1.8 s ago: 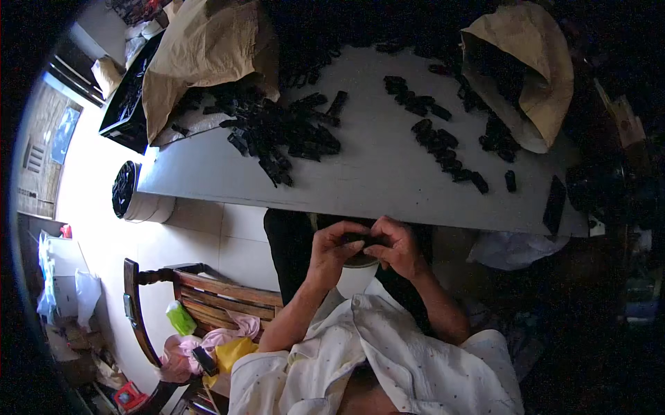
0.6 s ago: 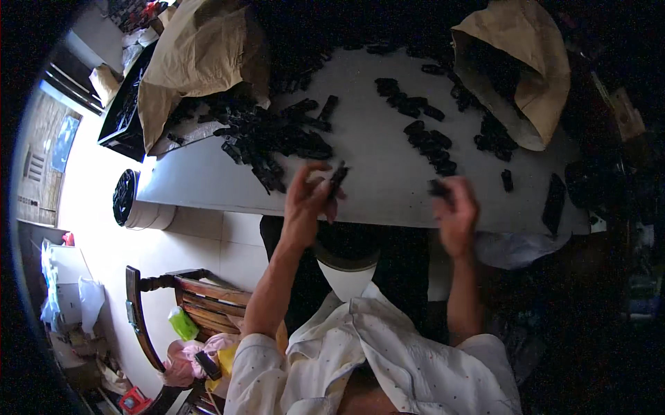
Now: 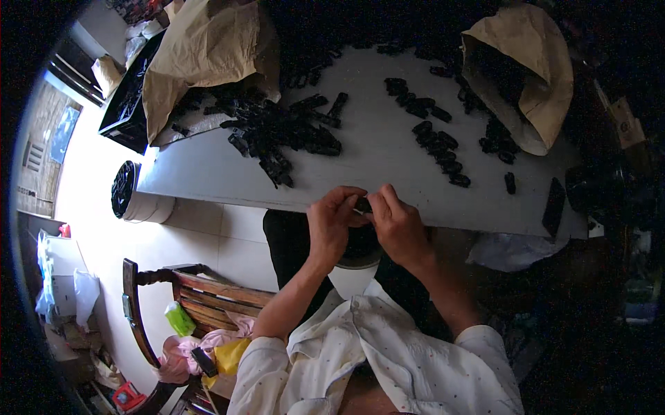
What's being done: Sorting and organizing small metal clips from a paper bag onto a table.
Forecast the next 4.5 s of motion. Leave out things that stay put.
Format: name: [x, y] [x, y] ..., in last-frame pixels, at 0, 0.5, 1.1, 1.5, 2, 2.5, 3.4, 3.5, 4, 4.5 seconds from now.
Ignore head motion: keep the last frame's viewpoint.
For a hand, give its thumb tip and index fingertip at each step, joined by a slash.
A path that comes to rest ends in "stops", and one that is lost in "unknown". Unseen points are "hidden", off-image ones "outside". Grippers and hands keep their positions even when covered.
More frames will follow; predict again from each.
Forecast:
long black clip piece: [359, 204] [355, 229] hidden hidden hidden hidden hidden hidden hidden hidden
short black clip piece: [367, 206] [370, 229] hidden hidden hidden hidden hidden hidden hidden hidden
short black clip piece: [459, 179] [459, 179] [459, 185] [456, 186] [378, 195] [368, 207] hidden hidden hidden hidden
long black clip piece: hidden hidden [329, 148] [327, 156] [359, 194] [357, 206] hidden hidden hidden hidden
short black clip piece: [452, 168] [452, 168] [452, 168] [452, 168] [452, 168] [452, 168] [451, 178] [452, 181] [457, 179] [385, 192]
long black clip piece: hidden hidden hidden hidden hidden hidden [323, 140] [323, 140] [331, 136] [370, 189]
left hand: [355, 199]/[362, 194] [357, 228]/[356, 223] [329, 182]/[333, 168] [318, 159]/[322, 147] [349, 185]/[362, 182] [366, 208]/[368, 196] [344, 222]/[352, 209] [325, 169]/[328, 157] [329, 145]/[332, 136] [358, 175]/[371, 178]
right hand: [371, 213]/[372, 199] [364, 242]/[370, 228] [458, 193]/[467, 178] [456, 193]/[462, 182] [383, 205]/[380, 186] [370, 217]/[373, 205] [451, 185]/[456, 176] [454, 188]/[458, 178] [456, 185]/[463, 177] [389, 205]/[387, 186]

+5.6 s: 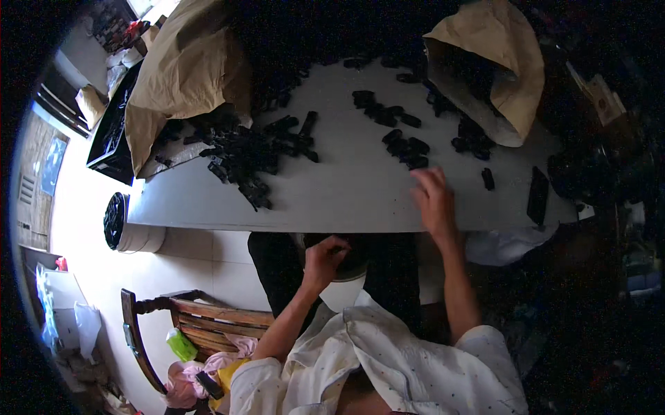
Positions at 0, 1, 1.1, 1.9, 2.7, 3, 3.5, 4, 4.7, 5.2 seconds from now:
short black clip piece: [418, 163] [390, 186] [383, 188] [350, 210] hidden hidden hidden hidden hidden hidden
long black clip piece: hidden [341, 180] [344, 182] [343, 209] hidden hidden hidden hidden hidden hidden
short black clip piece: [419, 146] [419, 146] [419, 146] [419, 146] [419, 146] [428, 148] [433, 158] [425, 167] [354, 198] [361, 219]
long black clip piece: hidden [289, 150] [289, 150] [289, 150] [289, 150] [289, 150] [304, 156] [321, 163] [345, 199] [344, 219]
left hand: [344, 253]/[345, 246] [341, 184]/[345, 170] [343, 188]/[347, 173] [352, 212]/[352, 193] [337, 255]/[344, 246] [307, 183]/[313, 172] [303, 156]/[301, 139] [310, 171]/[313, 153] [343, 195]/[347, 187] [351, 223]/[352, 210]
right hand: [414, 191]/[415, 172] [392, 196]/[396, 181] [386, 198]/[389, 182] [363, 218]/[361, 206] [433, 158]/[431, 149] [432, 151]/[431, 142] [433, 166]/[436, 151] [420, 174]/[424, 161] [366, 204]/[361, 190] [352, 233]/[360, 211]

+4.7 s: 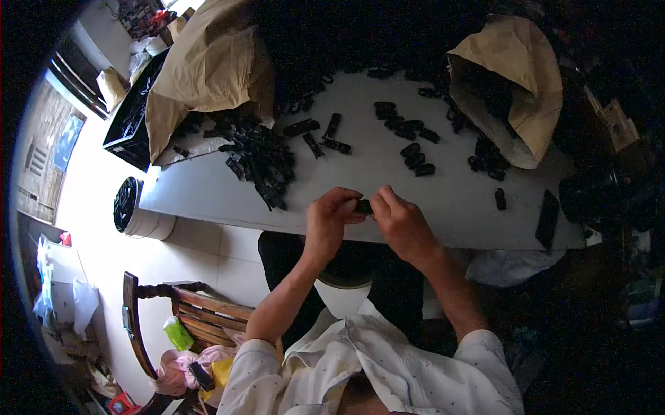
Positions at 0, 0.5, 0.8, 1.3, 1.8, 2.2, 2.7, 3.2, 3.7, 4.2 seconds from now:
short black clip piece: [367, 206] [371, 228] hidden hidden hidden hidden hidden hidden hidden hidden
long black clip piece: [357, 206] [354, 226] hidden hidden hidden hidden hidden hidden hidden hidden
short black clip piece: [424, 170] [424, 170] [424, 170] [428, 185] [395, 195] [378, 210] [373, 240] hidden hidden hidden
long black clip piece: [337, 146] [337, 146] [337, 146] [346, 143] [384, 184] [376, 206] [365, 235] hidden hidden hidden
short black clip piece: [415, 161] [415, 161] [415, 161] [415, 161] [415, 161] [415, 161] [415, 161] [424, 167] [428, 182] [382, 200]
long black clip piece: [313, 145] [313, 145] [313, 145] [313, 145] [313, 145] [313, 145] [313, 145] [313, 145] [322, 145] [366, 197]
left hand: [355, 203]/[360, 195] [361, 231]/[364, 218] [349, 261]/[355, 255] [342, 159]/[349, 148] [368, 193]/[372, 182] [370, 206]/[374, 199] [362, 245]/[365, 230] [348, 252]/[359, 238] [319, 152]/[325, 143] [362, 182]/[366, 188]
right hand: [377, 214]/[374, 200] [361, 240]/[371, 220] [411, 195]/[411, 180] [431, 191]/[437, 180] [397, 206]/[401, 188] [385, 219]/[385, 208] [364, 243]/[372, 224] [430, 175]/[429, 165] [429, 186]/[432, 174] [387, 201]/[385, 188]

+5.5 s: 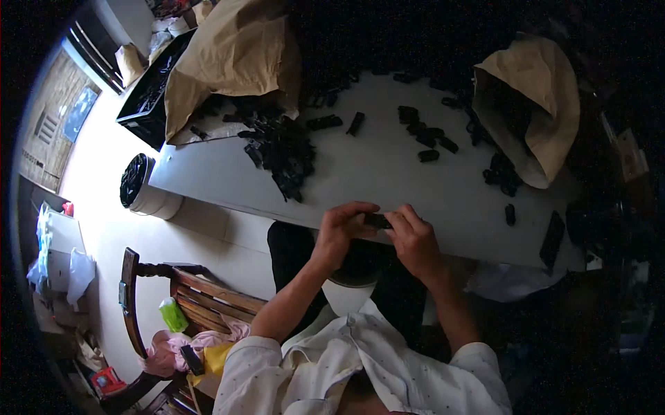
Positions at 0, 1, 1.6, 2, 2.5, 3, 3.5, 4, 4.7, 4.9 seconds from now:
long black clip piece: [371, 219] [360, 261] hidden hidden hidden hidden hidden hidden hidden hidden
short black clip piece: [428, 156] [428, 156] [432, 173] [441, 175] [388, 195] [380, 222] [374, 247] hidden hidden hidden
long black clip piece: [355, 123] [355, 123] [368, 146] [376, 161] [373, 189] [366, 220] [365, 249] hidden hidden hidden
long black clip piece: [324, 122] [324, 122] [324, 122] [324, 122] [324, 122] [324, 122] [324, 122] [320, 125] [368, 169] [361, 165]
left hand: [363, 215]/[374, 209] [361, 268]/[367, 259] [359, 126]/[357, 112] [372, 153]/[373, 144] [374, 198]/[379, 185] [382, 217]/[382, 205] [363, 260]/[365, 256] [358, 267]/[364, 261] [360, 172]/[369, 162] [351, 167]/[359, 151]
right hand: [392, 233]/[389, 216] [413, 192]/[411, 177] [439, 178]/[436, 162] [444, 181]/[445, 168] [392, 206]/[393, 188] [382, 221]/[385, 209] [377, 250]/[380, 237] [335, 130]/[327, 115] [370, 176]/[368, 167] [407, 147]/[410, 138]

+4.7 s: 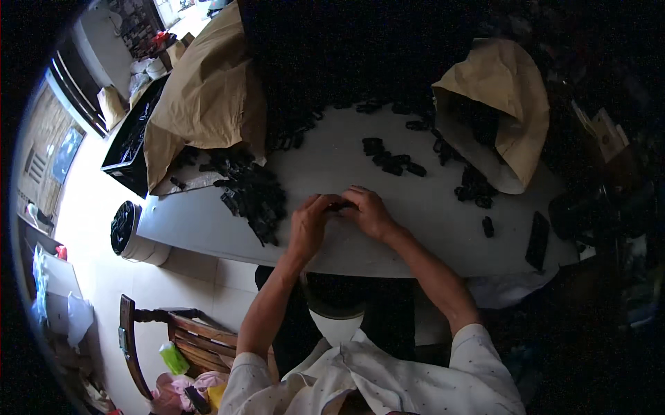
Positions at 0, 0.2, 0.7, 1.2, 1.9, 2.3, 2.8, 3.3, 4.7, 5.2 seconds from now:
long black clip piece: [339, 205] [332, 203] [326, 201] [357, 208] [357, 208] [357, 208] [357, 208] [357, 208] [351, 227] [354, 235]
long black clip piece: hidden hidden hidden [313, 193] [341, 226] [339, 236] [343, 284] hidden hidden hidden
short black clip piece: [393, 168] [385, 166] [392, 192] [392, 197] [354, 229] [347, 238] [351, 283] hidden hidden hidden
short black clip piece: [416, 169] [416, 169] [416, 169] [416, 169] [416, 169] [416, 169] [416, 169] [417, 174] [366, 229] [366, 237]
left hand: [331, 209]/[339, 199] [323, 205]/[328, 189] [316, 207]/[318, 197] [312, 202]/[309, 193] [332, 219]/[345, 215] [343, 238]/[347, 222] [341, 288]/[344, 283] [362, 248]/[374, 235] [342, 221]/[349, 222] [348, 230]/[354, 228]
right hand: [343, 212]/[340, 203] [377, 177]/[378, 168] [395, 197]/[398, 186] [397, 202]/[401, 195] [362, 234]/[358, 219] [356, 242]/[353, 231] [354, 288]/[350, 273] [418, 180]/[422, 168] [374, 238]/[371, 224] [373, 247]/[369, 232]

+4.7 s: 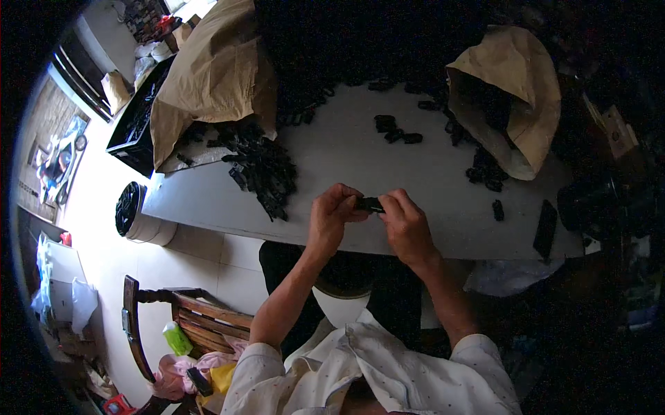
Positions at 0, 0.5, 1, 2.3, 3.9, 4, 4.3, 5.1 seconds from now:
long black clip piece: [362, 203] [364, 211] [356, 240] hidden hidden hidden hidden hidden
short black clip piece: [376, 205] [376, 213] [369, 241] hidden hidden hidden hidden hidden
short black clip piece: [412, 138] [412, 138] [412, 138] [420, 193] [425, 195] stops
short black clip piece: [394, 135] [394, 135] [394, 135] [403, 196] [397, 226] [392, 229] [367, 243] [367, 246]
long black clip piece: hidden hidden hidden [288, 195] [347, 245] [342, 243] [349, 239] [350, 241]
left hand: [352, 197]/[360, 198] [358, 206]/[364, 205] [359, 240]/[361, 231] [290, 203]/[292, 193] [343, 235]/[346, 231] [348, 239]/[350, 237] [356, 244]/[358, 236] [343, 235]/[351, 230]
right hand: [384, 215]/[382, 200] [383, 224]/[380, 209] [358, 250]/[365, 231] [415, 196]/[413, 182] [395, 235]/[396, 222] [389, 237]/[390, 226] [366, 244]/[365, 233] [368, 252]/[367, 235]

